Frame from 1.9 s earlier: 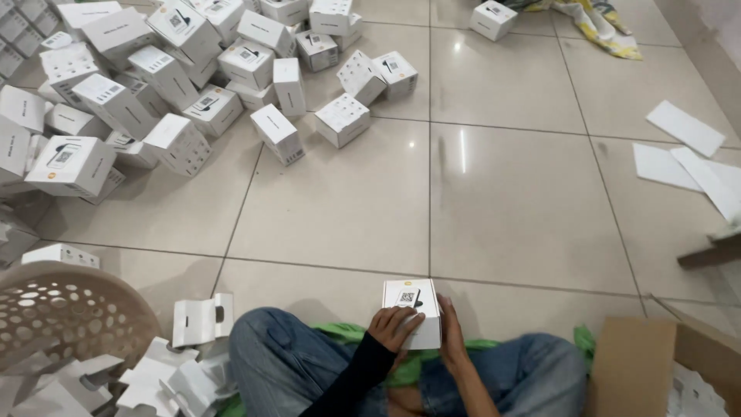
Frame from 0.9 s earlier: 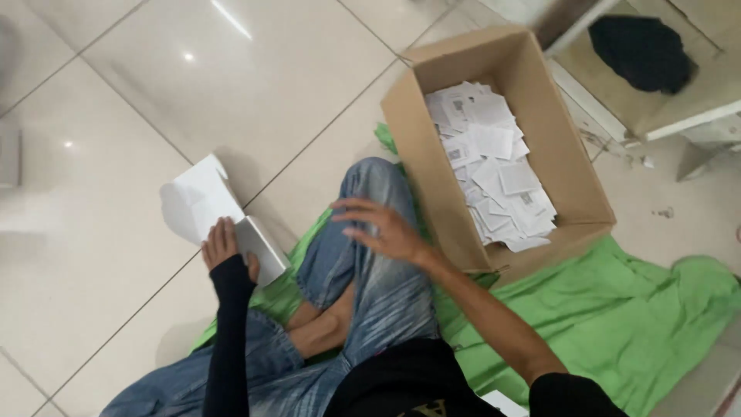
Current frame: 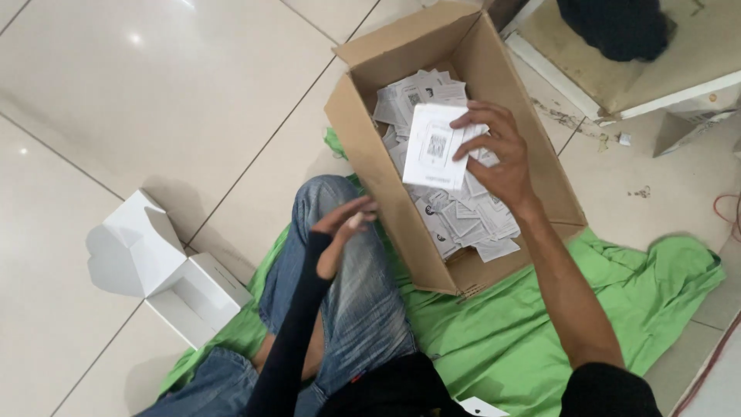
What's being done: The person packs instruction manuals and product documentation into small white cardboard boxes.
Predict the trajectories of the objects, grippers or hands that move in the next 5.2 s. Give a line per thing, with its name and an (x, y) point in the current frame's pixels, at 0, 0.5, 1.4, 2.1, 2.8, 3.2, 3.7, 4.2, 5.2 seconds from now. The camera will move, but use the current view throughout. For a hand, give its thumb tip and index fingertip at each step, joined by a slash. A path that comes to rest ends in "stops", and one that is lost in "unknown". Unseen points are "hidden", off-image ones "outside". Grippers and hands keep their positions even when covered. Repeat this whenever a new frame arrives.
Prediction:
small stack of instruction leaflets: (437, 146) (343, 225) (311, 241) (250, 255) (241, 275) (241, 275) (241, 275) hidden hidden
white slotted cardboard insert: hidden hidden hidden hidden outside outside (243, 383) (232, 304) (222, 280)
left hand: (354, 219)/(362, 197) (342, 231)/(341, 213) (287, 253)/(286, 234) (229, 293)/(207, 283) outside outside (218, 378)/(208, 363) (214, 298)/(207, 291) outside
right hand: (461, 153)/(459, 154) (445, 142)/(441, 129) (306, 250)/(300, 220) (239, 307)/(225, 280) outside outside (245, 351)/(219, 338) (221, 294)/(210, 292) outside

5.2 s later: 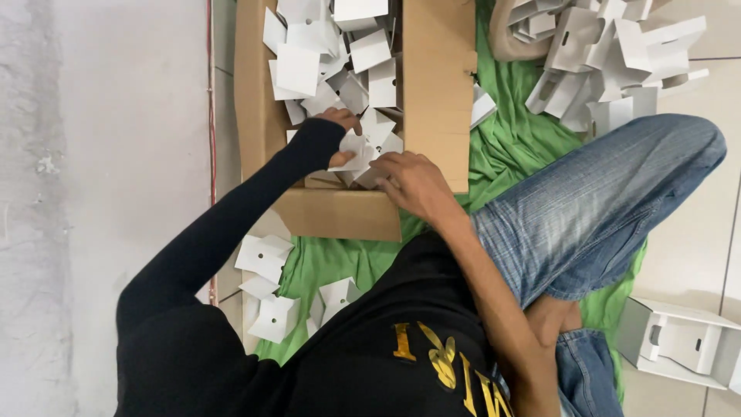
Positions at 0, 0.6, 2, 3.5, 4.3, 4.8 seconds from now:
white product box with hinged lid: (683, 344) (683, 344) (683, 344) (683, 344) (734, 414) outside
white cardboard insert with round holes: (368, 160) (556, 184) (654, 378) (666, 384) (640, 358) (640, 358)
left hand: (351, 152)/(355, 128) (582, 152)/(626, 43) (685, 373)/outside (672, 367)/(727, 376) outside (709, 385)/outside
right hand: (385, 180)/(381, 164) (559, 223)/(658, 187) outside (668, 414)/outside outside outside

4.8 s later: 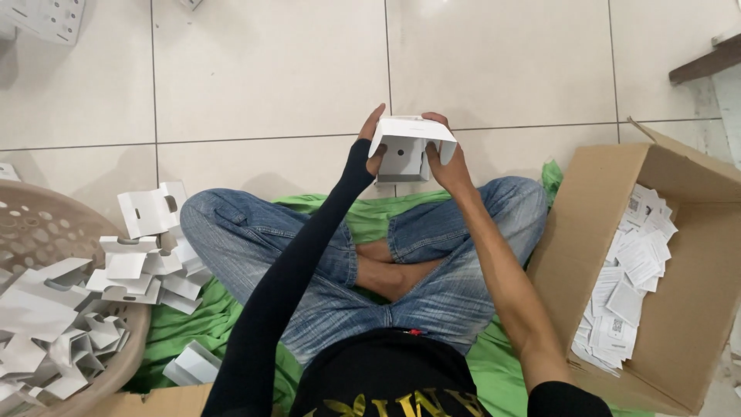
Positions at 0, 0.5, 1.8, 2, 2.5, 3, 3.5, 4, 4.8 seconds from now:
white product box with hinged lid: (408, 146) (410, 148) (397, 150) (398, 148) (398, 134) (424, 62) outside outside hidden
left hand: (381, 149)/(380, 105) (384, 150)/(380, 108) (379, 190)/(366, 162) (379, 180)/(367, 157) (381, 155)/(380, 113) (400, 159)/(404, 120) (307, 133)/(284, 90) outside (312, 49)/(288, 16)
right hand: (430, 144)/(424, 115) (425, 160)/(425, 121) (416, 181)/(422, 157) (416, 181)/(423, 151) (419, 149)/(425, 121) (413, 178)/(417, 153) (341, 143)/(337, 109) outside (344, 46)/(346, 13)

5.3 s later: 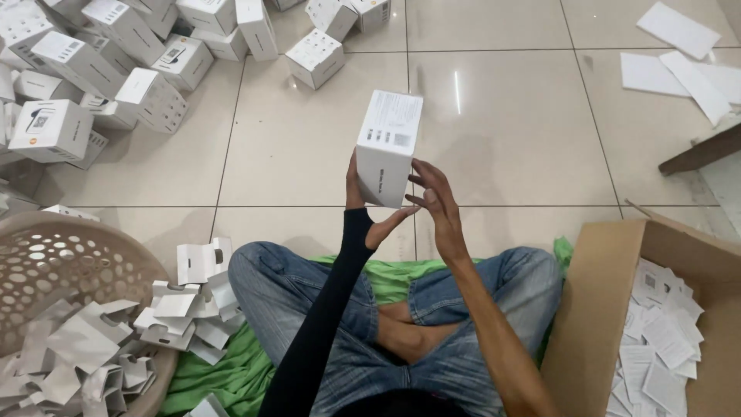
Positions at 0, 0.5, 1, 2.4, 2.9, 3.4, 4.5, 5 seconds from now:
white product box with hinged lid: (387, 148) (423, 235) (427, 244) (418, 237) (407, 235) (387, 241) stops
small stack of instruction leaflets: hidden hidden hidden hidden hidden (678, 310) (554, 293) (520, 312)
left hand: (414, 207)/(357, 147) (398, 245)/(373, 197) (390, 256)/(385, 240) (413, 242)/(410, 214) (411, 250)/(417, 236) (508, 275)/(525, 256) (552, 326)/(553, 327) (504, 346)/(501, 359)
right hand: (429, 188)/(419, 160) (452, 237)/(465, 198) (457, 233)/(456, 221) (474, 226)/(460, 215) (651, 334)/(653, 321) (659, 308)/(657, 301) (639, 297)/(659, 283) (652, 350)/(649, 331)

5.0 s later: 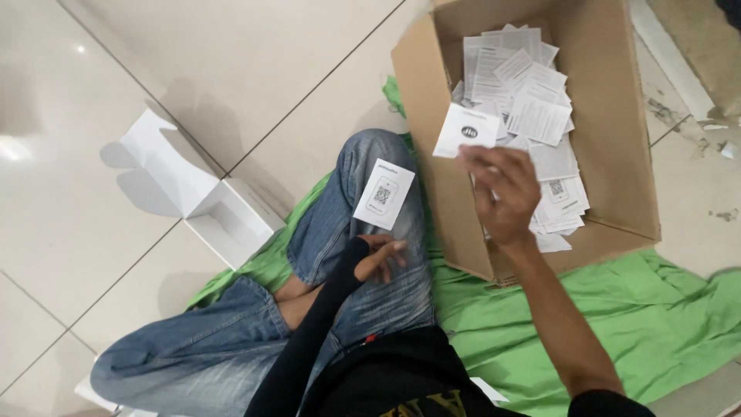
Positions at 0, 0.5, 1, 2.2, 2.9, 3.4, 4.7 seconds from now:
small stack of instruction leaflets: (384, 193) (378, 203) (387, 208) (345, 221) (255, 239) (149, 384) hidden
white slotted cardboard insert: hidden hidden hidden hidden hidden outside (253, 249)
left hand: (387, 238)/(397, 245) (375, 209)/(359, 191) (379, 211)/(373, 207) (331, 216)/(336, 203) (268, 226)/(252, 216) outside (233, 249)/(220, 237)
right hand: (477, 168)/(460, 156) (435, 189)/(426, 183) (474, 121)/(475, 112) (364, 213)/(364, 209) (266, 249)/(258, 223) outside (251, 231)/(238, 226)

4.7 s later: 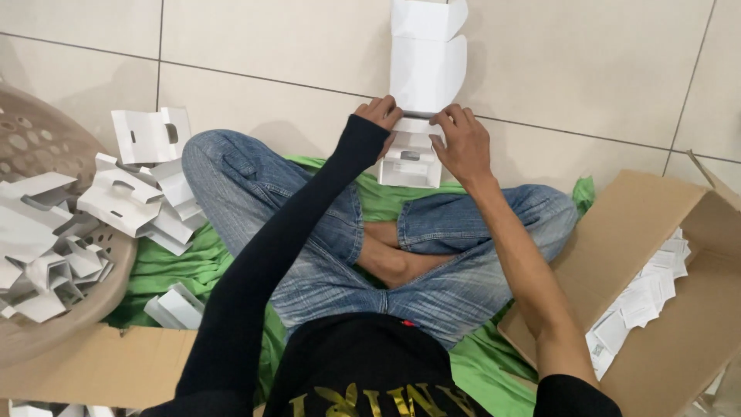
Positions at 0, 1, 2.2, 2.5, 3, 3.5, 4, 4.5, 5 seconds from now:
white product box with hinged lid: (413, 139) (413, 139) (413, 139) (413, 139) (422, 105) (431, 109) (429, 115) (418, 129) (418, 113)
white slotted cardboard insert: (411, 151) (411, 123) (411, 123) (411, 123) hidden hidden hidden hidden hidden
white cardboard insert with round holes: hidden (222, 379) (426, 135) (426, 113) (418, 127) (418, 127) (418, 127) hidden hidden
left hand: (391, 132)/(397, 114) outside/(176, 401) (390, 148)/(392, 96) (396, 123)/(397, 71) (411, 63)/(383, 23) (403, 114)/(406, 60) (399, 128)/(405, 72) (408, 121)/(386, 81) (398, 153)/(384, 118)
right hand: (432, 139)/(433, 126) outside (453, 154)/(459, 98) (450, 127)/(454, 73) (438, 63)/(466, 30) (450, 110)/(457, 70) (445, 133)/(461, 82) (444, 121)/(463, 90) (438, 154)/(451, 127)

